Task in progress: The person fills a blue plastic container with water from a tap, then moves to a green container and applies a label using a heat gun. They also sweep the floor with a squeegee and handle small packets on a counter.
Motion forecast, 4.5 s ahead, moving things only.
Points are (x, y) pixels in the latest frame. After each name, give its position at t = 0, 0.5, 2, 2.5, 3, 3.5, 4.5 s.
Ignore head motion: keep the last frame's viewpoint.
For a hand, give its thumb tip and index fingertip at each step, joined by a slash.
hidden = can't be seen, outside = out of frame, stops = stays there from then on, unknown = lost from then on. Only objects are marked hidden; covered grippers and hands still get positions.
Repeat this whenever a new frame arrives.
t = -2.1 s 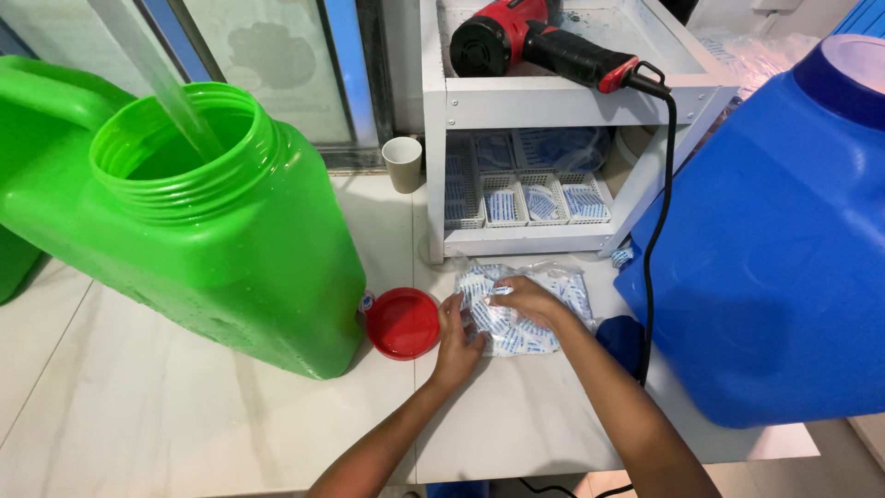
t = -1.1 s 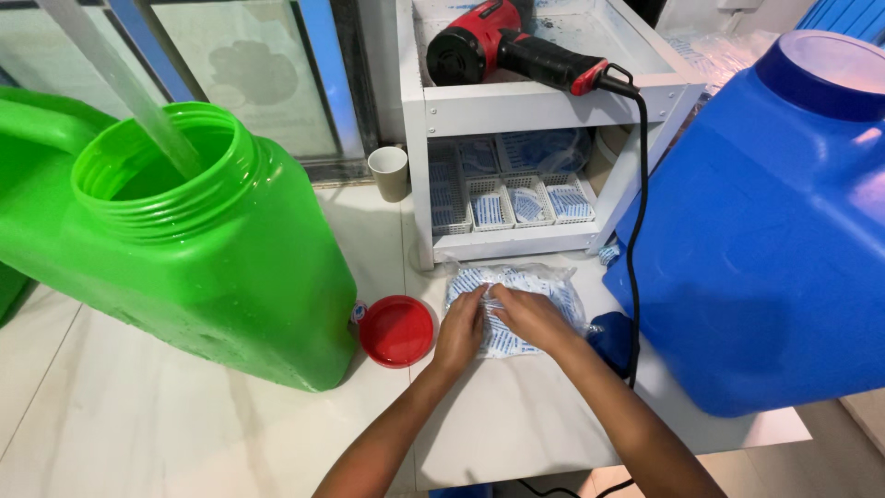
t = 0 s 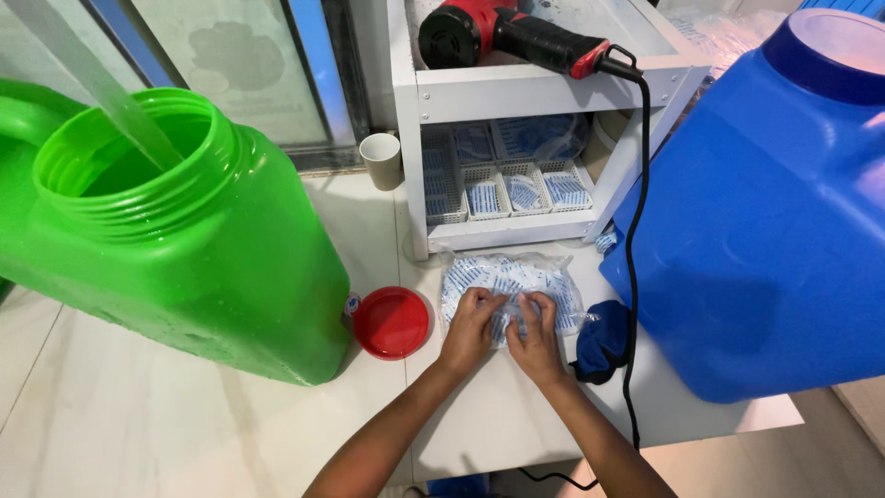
bunch of white and blue packets: (506, 310) (506, 319) (478, 191) (482, 198) stops
small tap valve lever: hidden hidden hidden hidden hidden (282, 217) (311, 223)
left hand: (484, 320)/(504, 296) (484, 329)/(501, 304) (430, 313)/(422, 282) (446, 316)/(443, 288) (456, 306)/(452, 278) (325, 204)/(271, 200) (383, 223)/(352, 201)
right hand: (511, 319)/(516, 292) (517, 329)/(514, 301) (482, 190)/(483, 188) (518, 247)/(510, 249) (519, 296)/(514, 274) (505, 311)/(504, 285) (551, 246)/(552, 232)

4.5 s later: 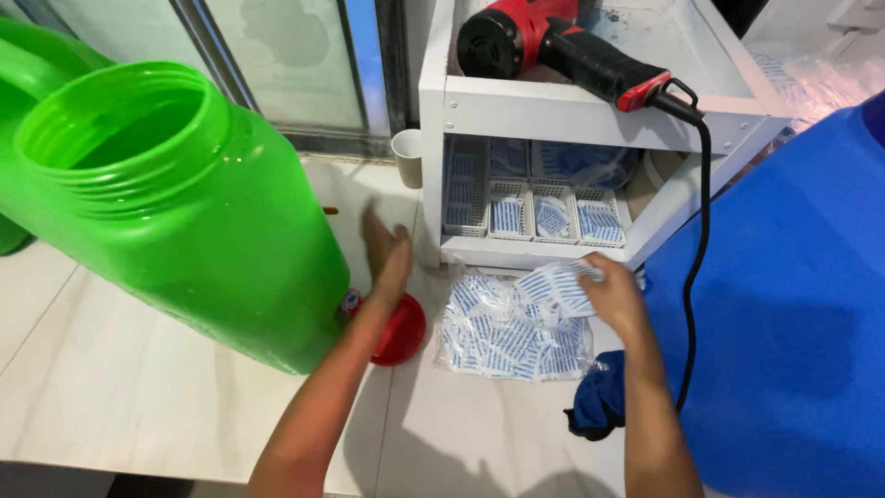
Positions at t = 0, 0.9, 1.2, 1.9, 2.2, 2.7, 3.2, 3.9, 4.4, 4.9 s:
bunch of white and blue packets: (556, 288) (504, 312) (512, 307) (519, 297) (507, 298) (492, 315) (500, 304) (506, 309) (490, 312) (508, 306)
left hand: (402, 223)/(374, 195) (484, 322)/(482, 292) (485, 309)/(485, 285) (492, 311)/(493, 287) (485, 315)/(487, 293) (474, 312)/(481, 302) (487, 305)/(488, 289) (495, 316)/(499, 294) (484, 313)/(488, 292) (474, 312)/(478, 289)
right hand: (575, 278)/(578, 263) (519, 320)/(534, 293) (528, 315)/(545, 293) (521, 315)/(572, 285) (508, 314)/(538, 281) (508, 333)/(513, 307) (528, 323)/(528, 308) (523, 303)/(532, 286) (509, 314)/(507, 306) (554, 297)/(561, 279)

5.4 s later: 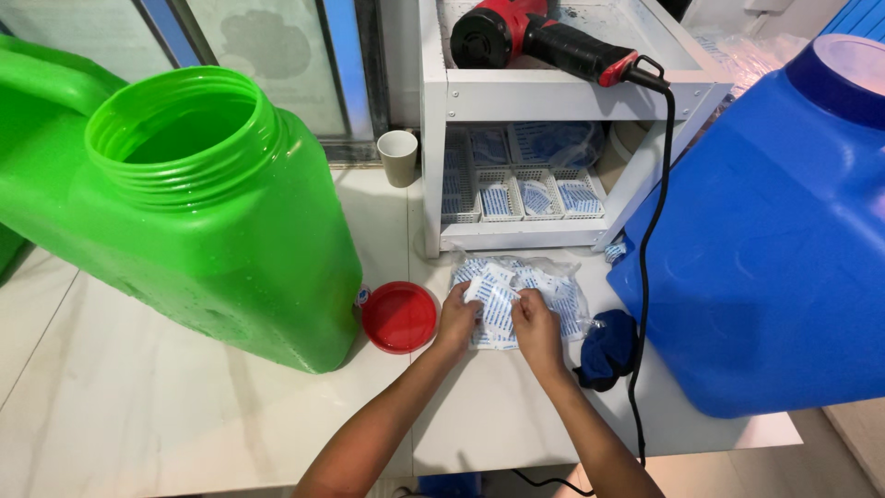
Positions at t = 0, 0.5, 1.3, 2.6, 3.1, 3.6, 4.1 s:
bunch of white and blue packets: (492, 295) (482, 298) (489, 302) (494, 292) (495, 302) (503, 311) (495, 265)
left hand: (479, 297)/(478, 280) (483, 303)/(483, 280) (479, 302)/(470, 275) (488, 301)/(474, 281) (502, 298)/(482, 280) (492, 296)/(498, 295) (477, 256)/(472, 238)
right hand: (515, 303)/(517, 297) (490, 294)/(485, 281) (499, 285)/(498, 277) (512, 314)/(520, 292) (509, 323)/(504, 300) (516, 321)/(512, 297) (517, 264)/(513, 242)

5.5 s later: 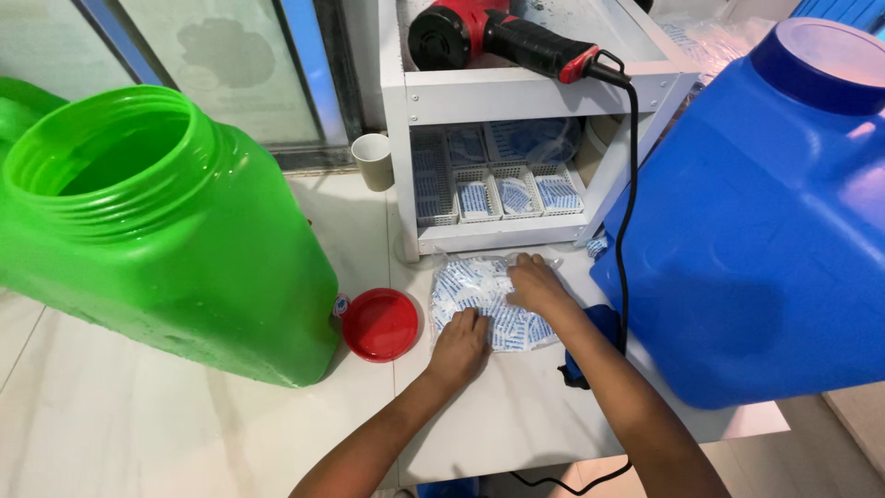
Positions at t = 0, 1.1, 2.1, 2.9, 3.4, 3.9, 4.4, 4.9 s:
bunch of white and blue packets: hidden (514, 261) (480, 289) (481, 294) (485, 286) (475, 302) stops
left hand: (486, 349)/(487, 320) (499, 271)/(480, 249) (465, 294)/(463, 279) (471, 305)/(473, 284) (471, 296)/(471, 268) (469, 305)/(467, 278) (460, 312)/(468, 285) (489, 308)/(473, 285)
right hand: (508, 302)/(510, 280) (527, 253)/(524, 239) (506, 291)/(512, 256) (510, 288)/(508, 266) (505, 302)/(516, 267) (488, 314)/(491, 290) (486, 316)/(488, 290) (474, 314)/(486, 278)

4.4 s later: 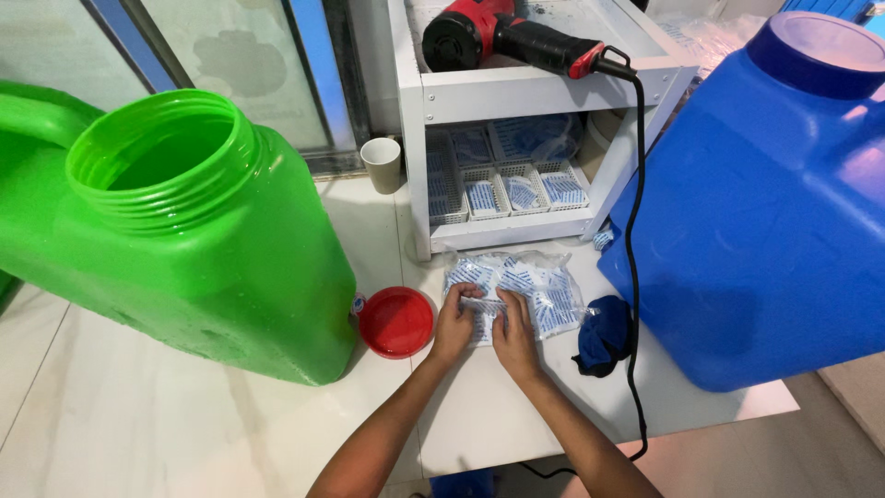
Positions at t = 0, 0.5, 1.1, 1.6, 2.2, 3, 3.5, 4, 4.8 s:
bunch of white and blue packets: (483, 303) (483, 296) (483, 293) (486, 294) (495, 309) (488, 308) (493, 246) (479, 192) (480, 195)
left hand: (471, 308)/(479, 281) (501, 303)/(484, 281) (471, 266)/(470, 274) (472, 267)/(474, 274) (479, 287)/(481, 291) (470, 321)/(489, 292) (463, 256)/(458, 224) (436, 300)/(431, 270) (495, 342)/(495, 308)
right hand: (498, 311)/(499, 286) (486, 310)/(496, 274) (493, 308)/(501, 277) (497, 309)/(501, 283) (498, 319)/(506, 292) (499, 317)/(495, 292) (514, 241)/(511, 229) (479, 188)/(481, 187) (520, 298)/(517, 274)

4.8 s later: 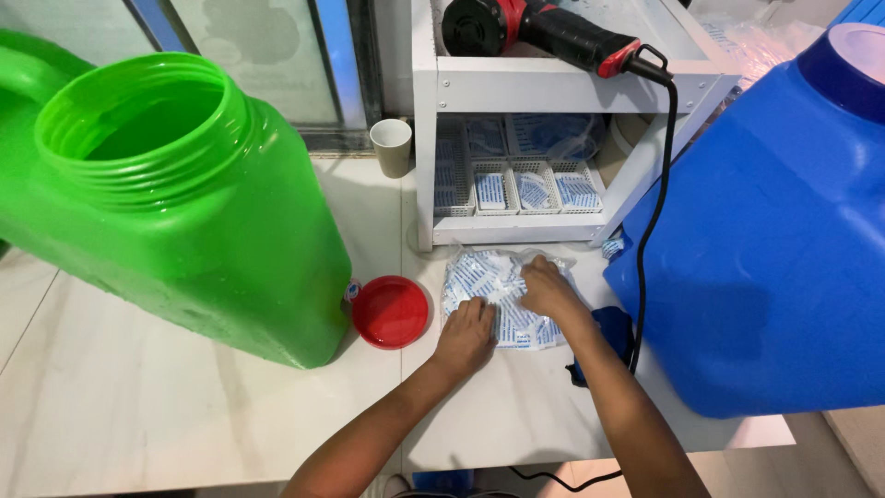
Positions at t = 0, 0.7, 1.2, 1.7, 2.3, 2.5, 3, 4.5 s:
bunch of white and blue packets: hidden hidden hidden hidden (531, 267) (537, 264) (494, 273) (481, 294)
left hand: (491, 340)/(494, 307) (491, 339)/(491, 303) (492, 340)/(489, 302) (493, 342)/(489, 303) (496, 336)/(487, 289) (496, 335)/(487, 287) (481, 283)/(472, 263) (463, 270)/(472, 272)
right hand: (521, 298)/(520, 274) (522, 295)/(521, 270) (518, 298)/(519, 273) (518, 302)/(518, 280) (524, 266)/(523, 256) (534, 260)/(536, 249) (501, 273)/(503, 257) (492, 309)/(492, 292)

